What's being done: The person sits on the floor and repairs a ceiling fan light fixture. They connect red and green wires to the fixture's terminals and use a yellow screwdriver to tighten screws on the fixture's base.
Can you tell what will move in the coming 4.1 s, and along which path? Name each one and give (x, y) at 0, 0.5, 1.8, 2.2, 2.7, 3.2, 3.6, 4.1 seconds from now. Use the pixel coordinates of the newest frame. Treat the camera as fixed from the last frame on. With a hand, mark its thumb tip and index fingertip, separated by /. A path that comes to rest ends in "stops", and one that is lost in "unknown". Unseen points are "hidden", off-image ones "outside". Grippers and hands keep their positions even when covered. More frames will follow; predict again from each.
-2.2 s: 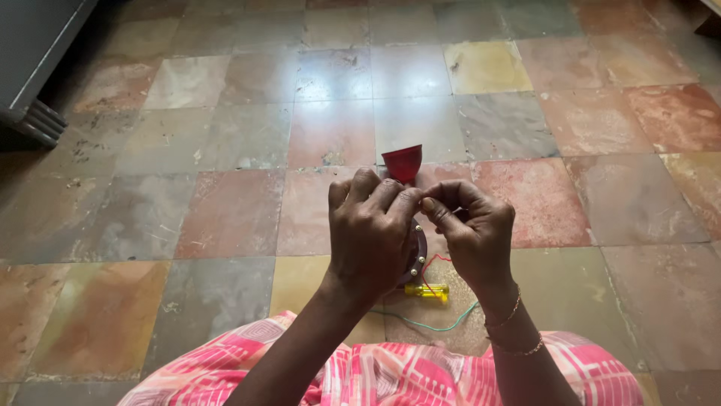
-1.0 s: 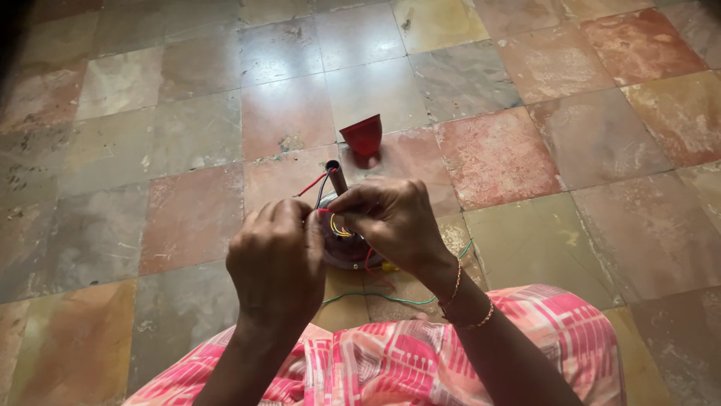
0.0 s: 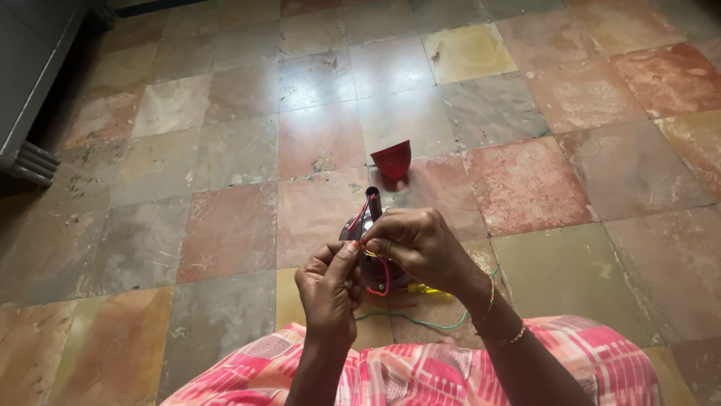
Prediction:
red wire: (386, 276) (371, 277) (372, 274) (388, 299) (400, 287) (388, 283) (388, 286) (389, 278)
left hand: (348, 246)/(354, 253) (361, 244)/(355, 246) (357, 236)/(361, 240) (366, 243)/(369, 248) (365, 246)/(369, 251) (354, 240)/(360, 243) (359, 247)/(363, 246) (367, 256)/(361, 246)
right hand: (370, 248)/(369, 241) (368, 235)/(362, 226) (373, 238)/(367, 226) (381, 245)/(384, 242) (383, 255)/(381, 249) (373, 255)/(371, 248) (368, 239)/(367, 232) (374, 243)/(370, 236)

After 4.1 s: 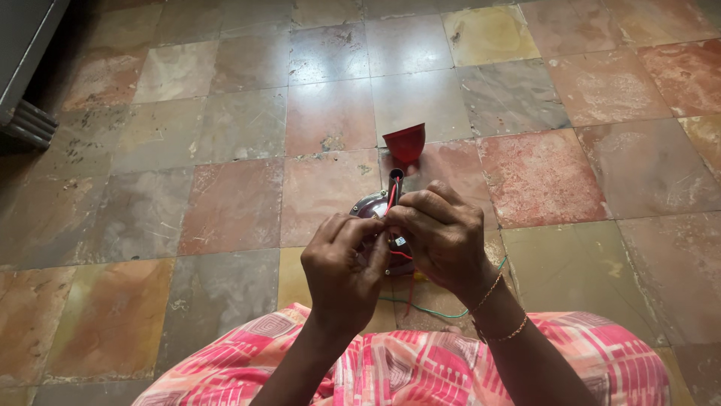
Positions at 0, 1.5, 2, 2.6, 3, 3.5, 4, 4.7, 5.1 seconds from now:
red wire: (406, 258) hidden (297, 177) (389, 229) (348, 303) (278, 182) (313, 217) (286, 223) (246, 242)
left hand: (384, 235)/(378, 224) (379, 234)/(376, 238) (401, 247)/(385, 235) (383, 222)/(392, 223) (387, 229)/(385, 238) (398, 240)/(389, 230) (385, 224)/(390, 224) (389, 230)/(390, 232) (400, 245)/(395, 233)
right hand: (391, 222)/(389, 214) (386, 232)/(394, 228) (400, 227)/(407, 226) (400, 220)/(404, 215) (394, 224)/(396, 222) (399, 226)/(410, 223) (402, 218)/(412, 216) (397, 224)/(402, 219) (398, 219)/(402, 229)

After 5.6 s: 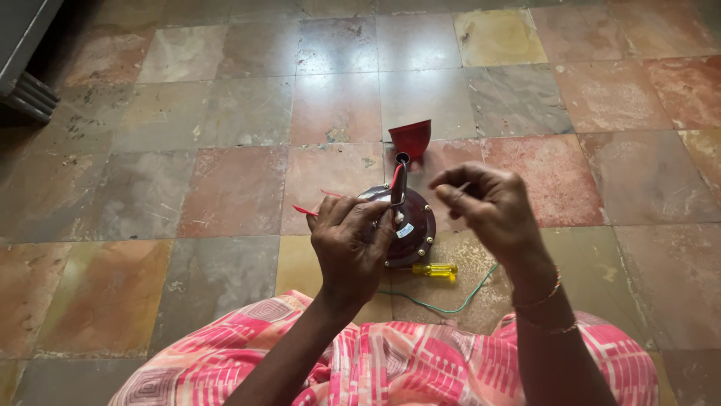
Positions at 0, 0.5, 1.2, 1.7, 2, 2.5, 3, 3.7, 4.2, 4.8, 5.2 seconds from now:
green wire: (424, 304) (436, 291) (484, 222) (414, 229) (447, 277) (438, 273) (439, 274) (390, 185) (360, 169) (328, 151) hidden
red wire: (306, 211) (335, 219) (375, 230) stops
left hand: (391, 216)/(385, 204) (369, 219)/(370, 188) (351, 197)/(345, 169) (371, 176)/(363, 168) (370, 177)/(363, 159) (377, 180)/(381, 151) (381, 190)/(383, 158) (374, 185)/(374, 186) (362, 189)/(360, 196) (398, 200)/(378, 201) (356, 203)/(347, 205)
right hand: (442, 190)/(436, 189) (477, 238)/(492, 241) (496, 181)/(496, 185) (418, 177)/(418, 157) (406, 184)/(403, 167) (411, 190)/(405, 174) (412, 196)/(406, 179) (406, 198)/(405, 185) (371, 227)/(374, 219) (353, 261)/(348, 243) (381, 229)/(374, 231)

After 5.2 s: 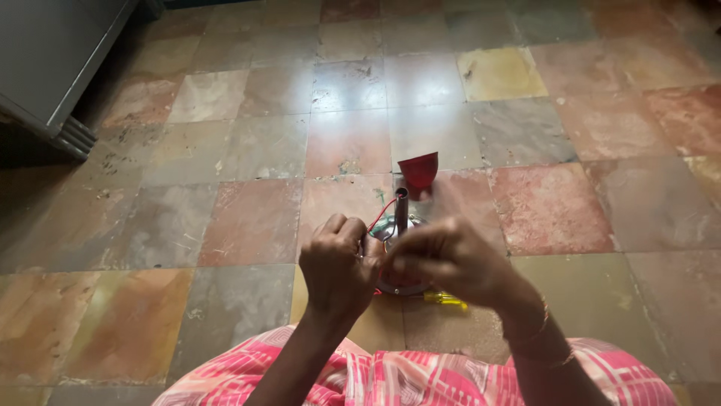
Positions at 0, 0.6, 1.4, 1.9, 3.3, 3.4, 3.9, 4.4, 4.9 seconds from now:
green wire: hidden hidden (455, 146) (437, 344) (346, 264) (339, 256) (334, 260) (321, 231) (321, 231)
left hand: (372, 237)/(364, 239) (387, 251)/(377, 241) (360, 216)/(359, 224) (371, 229)/(371, 236) (354, 191)/(352, 191) (356, 180)/(356, 184) (353, 184)/(354, 180) (364, 265)/(357, 233) (351, 281)/(339, 251)
right hand: (395, 263)/(389, 264) (360, 225)/(375, 218) (382, 210)/(380, 208) (380, 287)/(374, 274) (327, 403)/(298, 366) (342, 400)/(322, 369) (465, 268)/(484, 275) (447, 274)/(453, 266) (452, 248)/(460, 240)

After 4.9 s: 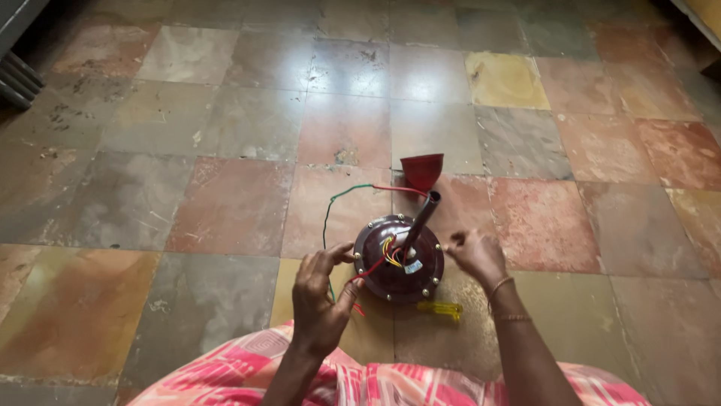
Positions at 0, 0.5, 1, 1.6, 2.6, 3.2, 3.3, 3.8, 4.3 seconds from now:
maroon ceiling fan motor with rod: (399, 259) (381, 255) (381, 255) (381, 255) (381, 255) (386, 236) stops
dark red canopy cup: (422, 171) (411, 172) (499, 135) (194, 198) (355, 316) (359, 323) stops
left hand: (358, 281)/(349, 248) (368, 281)/(351, 233) (369, 253)/(324, 199) (269, 223)/(186, 169) (363, 302)/(356, 265) (388, 239)/(383, 224) (390, 240)/(383, 225) (392, 244)/(381, 238) (392, 239)/(379, 230)
right hand: (445, 249)/(452, 241) (418, 199)/(425, 151) (511, 170)/(514, 162) (341, 247)/(336, 215) (448, 247)/(441, 235) (426, 247)/(421, 215) (423, 249)/(419, 220) (413, 247)/(407, 224) (416, 254)/(409, 231)

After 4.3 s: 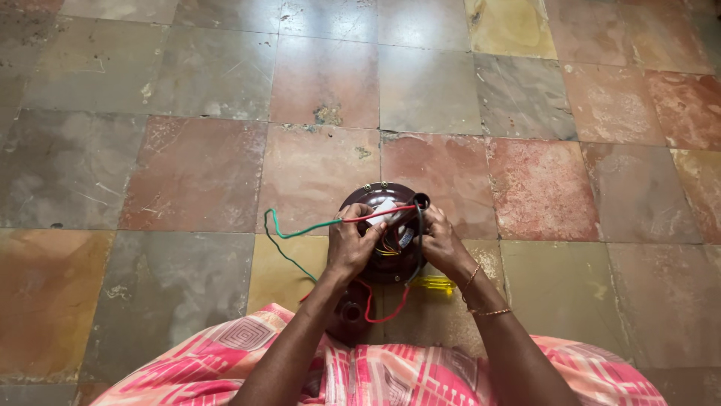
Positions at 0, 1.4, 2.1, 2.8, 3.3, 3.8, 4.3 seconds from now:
red wire: (381, 319) (381, 319) (381, 319) (381, 319) (381, 319) (381, 319) (391, 270)
white cylindrical capacitor: (382, 213) (376, 215) (378, 220) (310, 212) (333, 196) (318, 219) (323, 228)
left hand: (383, 222)/(369, 212) (384, 220)/(372, 210) (384, 234)/(368, 225) (315, 217)/(319, 221) (339, 223)/(322, 199) (342, 238)/(349, 223) (361, 246)/(361, 230)
right hand: (409, 238)/(401, 213) (384, 210)/(403, 205) (392, 208)/(392, 195) (410, 258)/(437, 211) (389, 256)/(437, 211) (395, 249)/(427, 191) (396, 218)/(400, 208)

